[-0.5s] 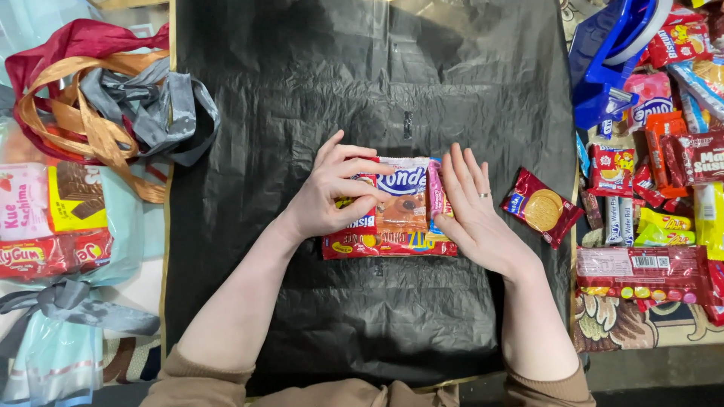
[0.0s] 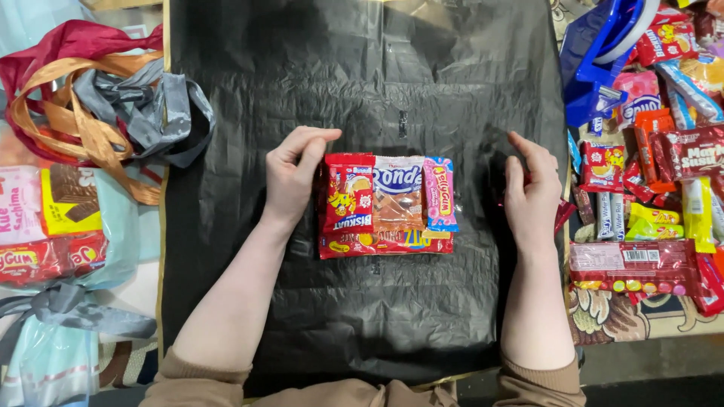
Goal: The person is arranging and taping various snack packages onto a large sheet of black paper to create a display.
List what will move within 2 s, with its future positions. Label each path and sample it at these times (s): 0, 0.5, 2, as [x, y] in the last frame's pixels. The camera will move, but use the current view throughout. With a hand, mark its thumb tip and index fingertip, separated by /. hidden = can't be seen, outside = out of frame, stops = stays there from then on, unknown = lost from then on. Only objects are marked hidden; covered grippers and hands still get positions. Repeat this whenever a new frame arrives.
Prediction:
blue and white Wafer Roll packet: [688, 89] [697, 89] [347, 259]
left hand: [323, 139]/[339, 134] [319, 135]/[333, 142] [337, 245]/[339, 237]
right hand: [513, 159]/[512, 135] [692, 128]/[697, 111] [417, 243]/[413, 234]

